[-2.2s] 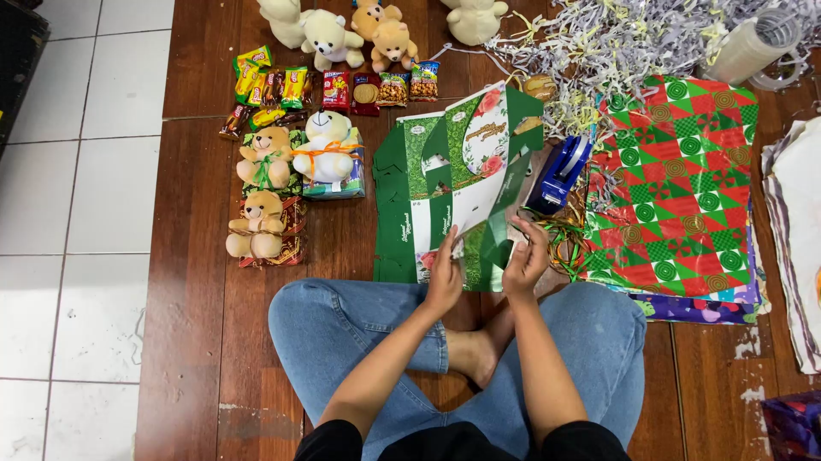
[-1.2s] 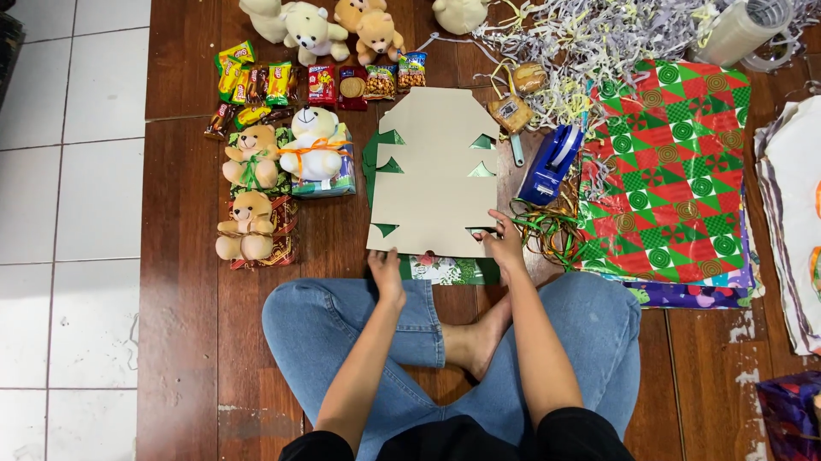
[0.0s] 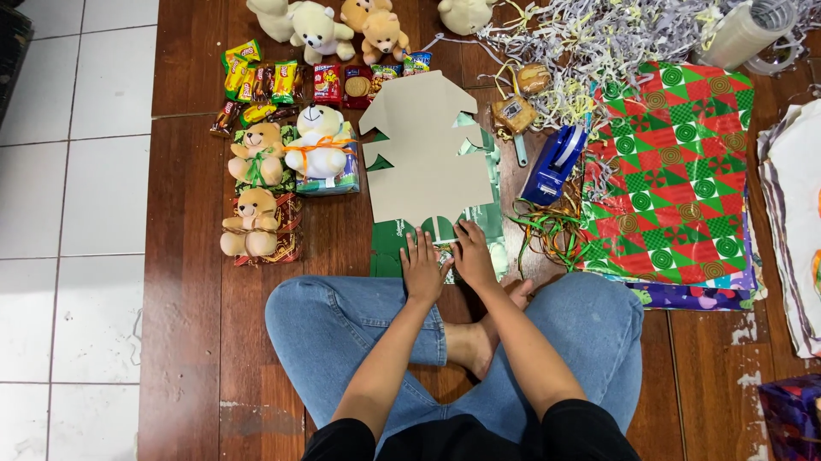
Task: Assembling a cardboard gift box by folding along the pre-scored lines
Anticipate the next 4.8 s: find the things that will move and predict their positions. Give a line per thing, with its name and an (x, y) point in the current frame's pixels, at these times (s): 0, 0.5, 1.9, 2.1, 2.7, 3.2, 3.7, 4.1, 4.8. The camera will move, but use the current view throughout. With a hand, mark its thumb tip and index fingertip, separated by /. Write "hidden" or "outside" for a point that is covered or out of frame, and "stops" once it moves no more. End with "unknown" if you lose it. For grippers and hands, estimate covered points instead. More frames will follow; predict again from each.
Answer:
left hand: (453, 258)/(428, 233) (453, 266)/(433, 232) (452, 293)/(447, 231) stops

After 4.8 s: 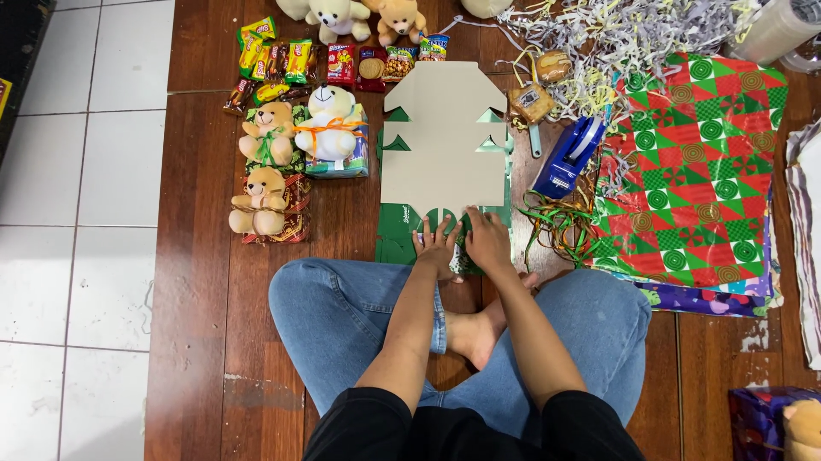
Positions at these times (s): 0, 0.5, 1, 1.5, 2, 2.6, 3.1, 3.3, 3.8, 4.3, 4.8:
right hand: (470, 233)/(467, 208) (466, 240)/(465, 228) (469, 233)/(463, 207) (466, 241)/(467, 228) (469, 229)/(471, 209) (468, 244)/(466, 240) (474, 237)/(474, 210) (477, 234)/(474, 214) (473, 252)/(468, 240) (478, 236)/(475, 211) (474, 239)/(472, 242)

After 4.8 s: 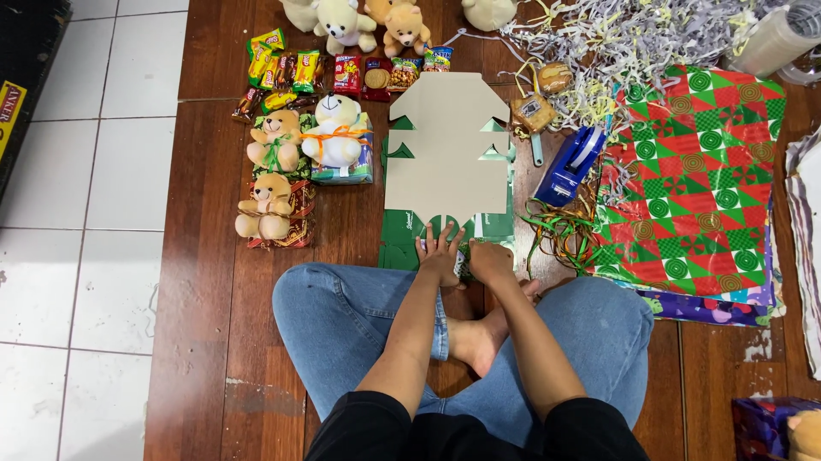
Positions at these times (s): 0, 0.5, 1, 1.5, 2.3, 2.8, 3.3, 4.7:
right hand: (474, 247)/(471, 250) (470, 243)/(469, 221) (470, 245)/(469, 222) (471, 244)/(469, 222) (465, 239)/(469, 222) (467, 239)/(469, 221) (465, 240)/(475, 221) (469, 233)/(467, 212)

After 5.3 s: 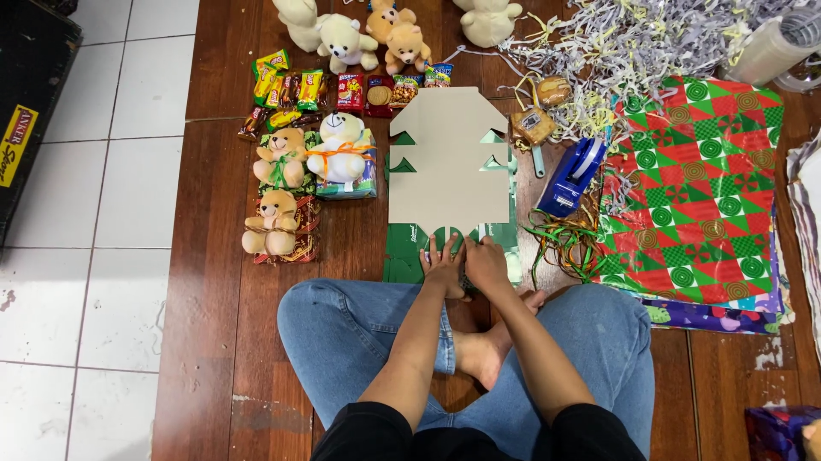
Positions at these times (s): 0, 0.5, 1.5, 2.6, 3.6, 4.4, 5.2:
left hand: (470, 301)/(464, 242) (468, 300)/(465, 239) (471, 301)/(463, 243) (432, 256)/(420, 240) (428, 238)/(437, 241) (424, 240)/(435, 243) (424, 237)/(429, 256)
right hand: (470, 255)/(467, 238) (473, 246)/(471, 229) (464, 253)/(465, 229) (478, 243)/(481, 231) (484, 233)/(480, 237) (483, 233)/(479, 253) (480, 240)/(480, 255)

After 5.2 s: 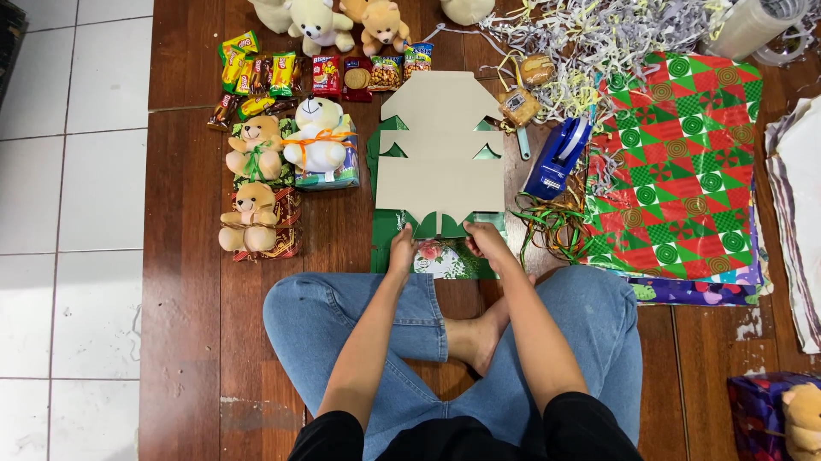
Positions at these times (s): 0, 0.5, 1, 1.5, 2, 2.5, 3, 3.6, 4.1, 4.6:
left hand: (408, 221)/(413, 240) (414, 225)/(416, 235) (400, 226)/(397, 211) (417, 225)/(418, 224) (416, 230)/(409, 225) (422, 233)/(414, 213) stops
right hand: (463, 221)/(465, 237) (469, 221)/(467, 237) (479, 223)/(468, 210) (477, 221)/(468, 213) (470, 218)/(476, 216) (463, 223)/(463, 218) (426, 230)/(456, 217) (436, 228)/(452, 215) (451, 226)/(464, 208) (460, 225)/(475, 213)

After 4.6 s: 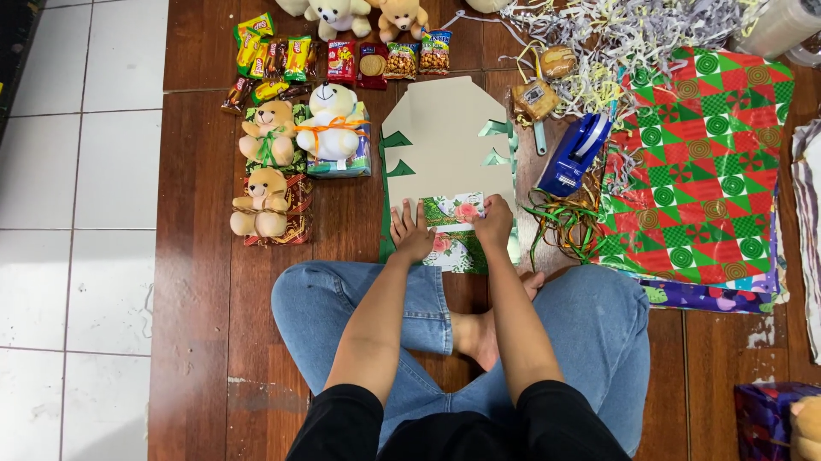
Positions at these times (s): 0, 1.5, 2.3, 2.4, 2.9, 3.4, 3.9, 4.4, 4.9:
left hand: (435, 228)/(421, 201) (433, 231)/(418, 201) (436, 230)/(418, 200) (436, 229)/(418, 199) (434, 228)/(417, 199) (435, 228)/(417, 199) (436, 228)/(419, 198) (404, 225)/(387, 210) (448, 227)/(441, 209)
right hand: (469, 219)/(484, 208) (435, 222)/(480, 189) (477, 216)/(491, 201) (479, 219)/(508, 202) (476, 221)/(516, 194) (479, 217)/(503, 185) (448, 224)/(458, 198) stops

